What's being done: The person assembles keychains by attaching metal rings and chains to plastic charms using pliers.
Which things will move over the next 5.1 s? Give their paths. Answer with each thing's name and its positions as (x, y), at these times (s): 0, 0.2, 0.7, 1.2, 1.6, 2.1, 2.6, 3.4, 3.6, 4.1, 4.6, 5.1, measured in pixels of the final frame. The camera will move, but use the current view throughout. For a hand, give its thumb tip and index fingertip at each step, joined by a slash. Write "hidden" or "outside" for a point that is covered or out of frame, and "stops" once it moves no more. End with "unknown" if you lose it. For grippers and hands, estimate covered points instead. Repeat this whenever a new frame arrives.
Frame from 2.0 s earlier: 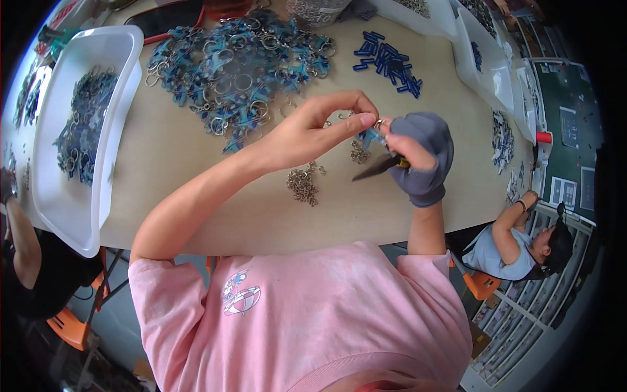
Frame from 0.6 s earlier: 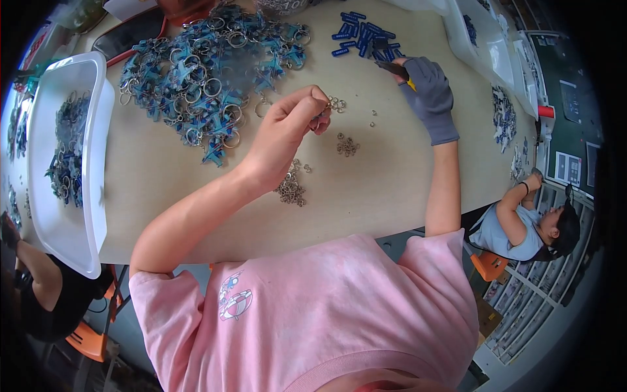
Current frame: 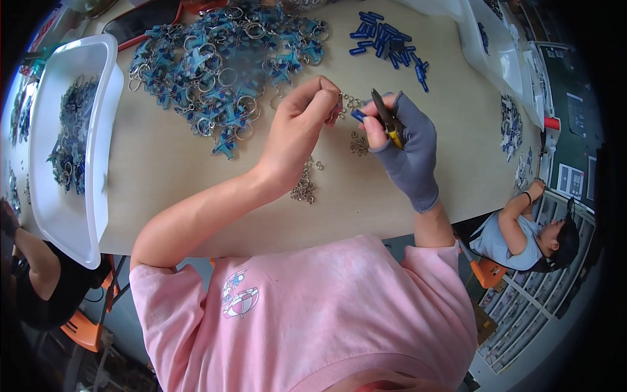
yellow-handled pliers: (388, 120) (382, 112) (385, 99) (387, 113) (385, 117) (403, 123) (389, 123) (374, 134) (374, 135) (367, 133) (395, 138) (425, 126)
blue airplane keychain: (331, 112) (324, 106) (323, 105) (343, 108) (342, 109) (350, 109) (322, 100) (315, 114) (313, 115) (323, 112) (339, 114) (43, 141)
dark blue rectangular tag: (359, 116) (352, 104) (355, 104) (355, 106) (355, 109) (352, 117) (359, 102) (358, 105) (357, 107) (357, 117) (361, 114) (49, 106)
left hand: (335, 95)/(335, 109) (338, 97)/(339, 110) (339, 98)/(338, 112) (342, 100)/(340, 117) (341, 103)/(338, 120) (351, 97)/(336, 116) (351, 100)/(343, 104) (334, 107)/(335, 108) (336, 106)/(336, 110) (339, 101)/(342, 114) (341, 99)/(344, 115) (47, 126)/(41, 107)
right hand: (363, 119)/(372, 108) (357, 112)/(368, 103) (368, 105)/(372, 102) (393, 116)/(383, 91) (393, 121)/(388, 101) (402, 128)/(401, 107) (379, 131)/(387, 110) (372, 137)/(380, 113) (371, 137)/(379, 111) (378, 136)/(379, 121) (393, 140)/(394, 117) (417, 125)/(424, 119)

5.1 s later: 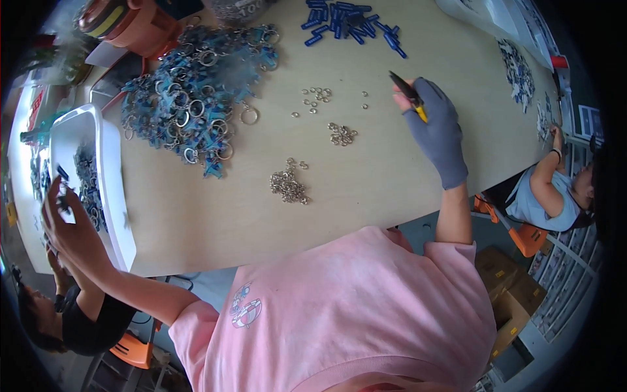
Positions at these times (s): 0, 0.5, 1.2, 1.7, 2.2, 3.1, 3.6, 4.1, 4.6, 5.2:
yellow-handled pliers: (410, 95) (383, 106) (374, 107) (310, 75) (314, 63) (329, 71) (352, 100) (360, 171) (360, 181) (380, 46)
blue airplane keychain: hidden hidden (233, 81) (249, 88) (265, 94) (266, 87) (267, 81) (287, 145) (300, 149) (230, 95)
left hand: (64, 188)/(55, 175) (240, 121)/(244, 98) (223, 68)/(218, 68) (236, 59)/(227, 61) (247, 73)/(238, 68) (255, 71)/(246, 73) (240, 74)/(246, 40) (279, 96)/(314, 129) (302, 114)/(317, 139) (224, 70)/(231, 87)
right hand: (401, 96)/(408, 88) (373, 110)/(379, 100) (348, 124)/(345, 104) (271, 103)/(274, 72) (276, 92)/(283, 65) (282, 95)/(289, 68) (300, 76)/(325, 80) (312, 124)/(340, 138) (328, 146)/(335, 152) (360, 50)/(367, 37)

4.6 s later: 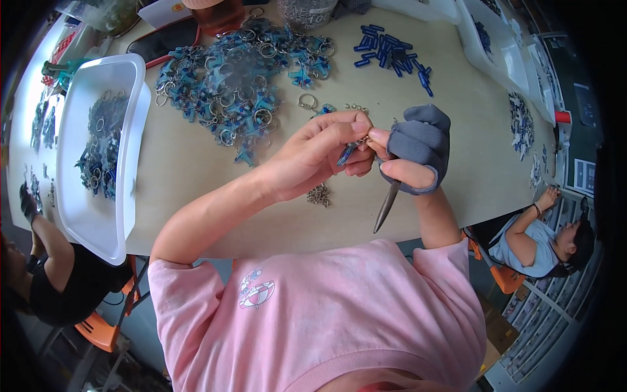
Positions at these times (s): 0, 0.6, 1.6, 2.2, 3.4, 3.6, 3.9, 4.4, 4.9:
yellow-handled pliers: (394, 188) (416, 81) (382, 95) (381, 92) (398, 110) (397, 106) (392, 90) (423, 97) (419, 139)
blue airplane keychain: (350, 151) (288, 88) (326, 111) (319, 101) (325, 102) (328, 99) (329, 102) (329, 120) (321, 146)
dark blue rectangular tag: hidden hidden (342, 94) (346, 97) (367, 103) (364, 97) (355, 91) (351, 99) (355, 138)
left hand: (362, 121)/(367, 146) (289, 65)/(291, 82) (329, 84)/(331, 96) (337, 94)/(333, 91) (350, 106)/(343, 99) (348, 105)/(344, 98) (346, 99)/(341, 101) (337, 94)/(340, 106) (345, 126)/(348, 140)
right hand: (369, 155)/(381, 160) (399, 80)/(407, 71) (346, 104)/(350, 95) (351, 101)/(350, 96) (365, 112)/(379, 98) (377, 105)/(381, 90) (364, 93)/(369, 85) (403, 109)/(404, 90) (409, 140)/(410, 123)

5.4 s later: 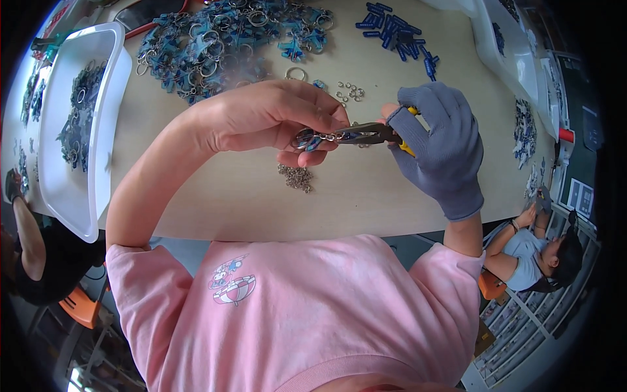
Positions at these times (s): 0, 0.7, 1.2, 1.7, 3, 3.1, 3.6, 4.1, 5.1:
yellow-handled pliers: (382, 133) (384, 152) (384, 152) (387, 153) (370, 149) (370, 150) (376, 153) (381, 143) (390, 137)
blue airplane keychain: (310, 140) (304, 153) (304, 153) (305, 154) (318, 156) (317, 157) (323, 156) (330, 153) (315, 148)
dark blue rectangular tag: (347, 135) (344, 164) (358, 169) (353, 158) (345, 121) (345, 121) (344, 119) (350, 116) (346, 111)
left hand: (339, 122)/(341, 138) (340, 154)/(329, 165) (344, 157)/(330, 169) (342, 151)/(335, 166) (332, 113)/(328, 142) (332, 115)/(327, 143) (328, 111)/(332, 138) (339, 111)/(336, 132) (332, 111)/(331, 133)
right hand: (394, 134)/(389, 112) (395, 154)/(395, 139) (393, 153)/(395, 138) (393, 160)/(395, 141) (374, 160)/(382, 141) (373, 161)/(380, 142) (374, 162)/(385, 141) (357, 144)/(367, 110) (376, 146)/(385, 123)

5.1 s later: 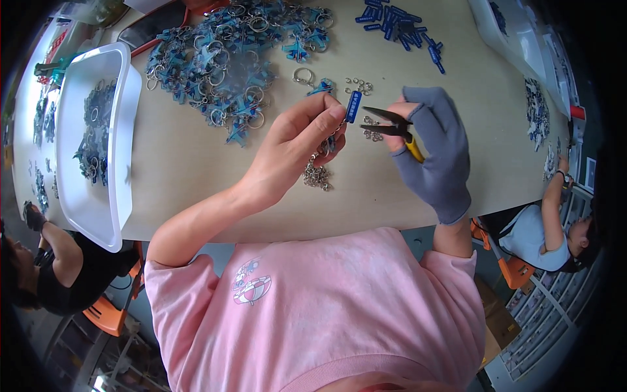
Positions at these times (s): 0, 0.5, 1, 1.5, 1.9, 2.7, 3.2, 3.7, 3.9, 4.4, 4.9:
yellow-handled pliers: (400, 127) (393, 133) (393, 135) (386, 136) (384, 141) (381, 147) (372, 142) (373, 150) (371, 151) (404, 151) (373, 145)
dark blue rectangular tag: (353, 106) (360, 122) (363, 132) (359, 130) (359, 134) (359, 134) (355, 128) (358, 130) (357, 130) (348, 120) (349, 132)
left hand: (339, 107)/(340, 129) (349, 116)/(344, 139) (345, 110)/(339, 140) (340, 104)/(338, 134) (340, 109)/(340, 138) (336, 114)/(345, 134) (329, 116)/(339, 129) (329, 119)/(338, 129) (328, 119)/(337, 130) (318, 113)/(329, 120) (320, 120)/(331, 125)
right hand: (386, 137)/(393, 114) (399, 139)/(397, 119) (389, 145)/(399, 127) (388, 147)/(393, 126) (391, 151)/(393, 129) (384, 156)/(393, 139) (376, 153)/(387, 134) (376, 160)/(388, 143) (380, 159)/(388, 144) (405, 159)/(400, 119) (374, 157)/(382, 134)

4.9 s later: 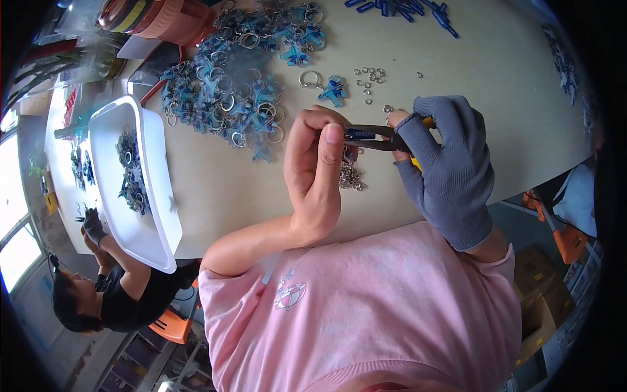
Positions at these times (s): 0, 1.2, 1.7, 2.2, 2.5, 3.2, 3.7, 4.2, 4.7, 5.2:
yellow-handled pliers: (394, 139) (384, 143) (376, 151) (383, 138) (480, 79) (450, 65) (439, 66) (418, 69) (376, 87) (392, 77)
blue airplane keychain: (348, 154) (346, 156) (342, 158) (344, 153) (91, 215) hidden hidden hidden hidden hidden
dark blue rectangular tag: (361, 134) (357, 138) (354, 137) (355, 136) (76, 200) hidden hidden hidden hidden hidden
blue airplane keychain: (331, 90) (331, 90) (331, 90) (331, 90) (331, 90) (331, 90) (333, 78) (332, 107) (342, 101) (348, 97)
left hand: (326, 129)/(341, 130) (322, 134)/(338, 133) (314, 141)/(329, 134) (310, 129)/(327, 129) (84, 224)/(84, 208) (317, 102)/(318, 80) (322, 89)/(336, 92) (326, 80)/(326, 77) (328, 81)/(327, 59) (337, 75)/(322, 59)
right hand: (399, 151)/(400, 127) (388, 139)/(405, 132) (376, 166)/(398, 143) (394, 137)/(408, 126) (470, 88)/(474, 72) (434, 70)/(439, 60) (423, 72)/(425, 62) (391, 93)/(384, 83) (353, 103)/(356, 77) (362, 88)/(364, 71)

